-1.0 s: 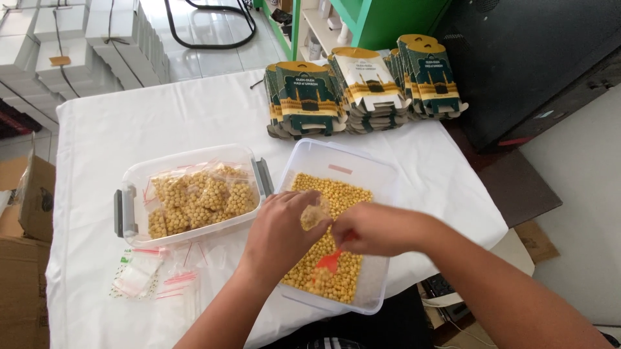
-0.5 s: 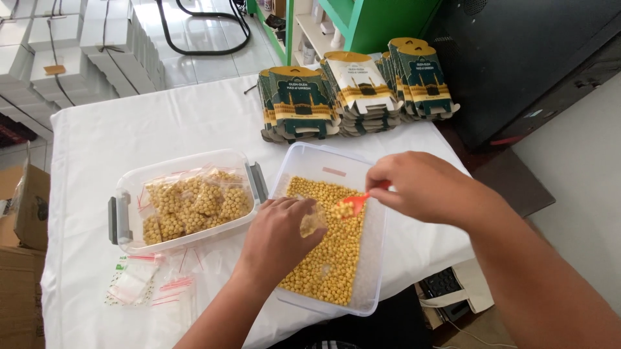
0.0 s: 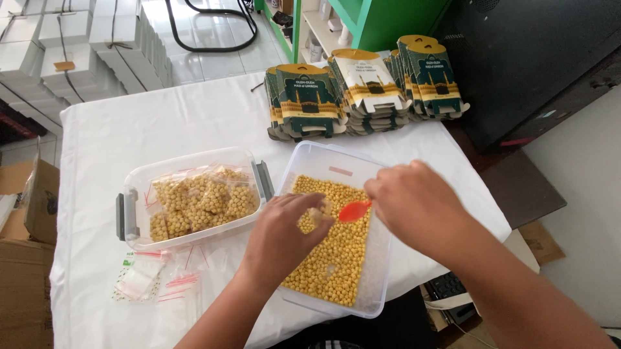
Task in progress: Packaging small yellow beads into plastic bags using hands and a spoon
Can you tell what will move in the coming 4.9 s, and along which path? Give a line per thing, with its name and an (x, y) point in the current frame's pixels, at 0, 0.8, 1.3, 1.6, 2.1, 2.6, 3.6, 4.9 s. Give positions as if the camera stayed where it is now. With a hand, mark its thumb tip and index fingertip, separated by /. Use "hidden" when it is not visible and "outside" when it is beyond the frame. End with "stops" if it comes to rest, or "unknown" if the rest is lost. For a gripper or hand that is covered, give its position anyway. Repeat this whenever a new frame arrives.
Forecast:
red plastic spoon: (358, 209) (328, 247) (372, 199) (351, 197) (344, 263) (333, 265) stops
small clear zip bag of yellow beads: (313, 217) (311, 213) (320, 219) (319, 219) (323, 216) (324, 212) (328, 210) (319, 211)
left hand: (328, 222)/(325, 199) (328, 217)/(319, 194) (330, 228)/(322, 204) (329, 230)/(322, 204) (338, 225)/(329, 203) (341, 219)/(323, 200) (322, 204)/(324, 205) (307, 198)/(307, 204)
right hand: (380, 203)/(385, 210) (340, 236)/(333, 242) (395, 190)/(395, 201) (376, 192)/(381, 199) (355, 254)/(355, 249) (326, 216)/(325, 218) (339, 204)/(334, 204) (337, 208)/(345, 219)

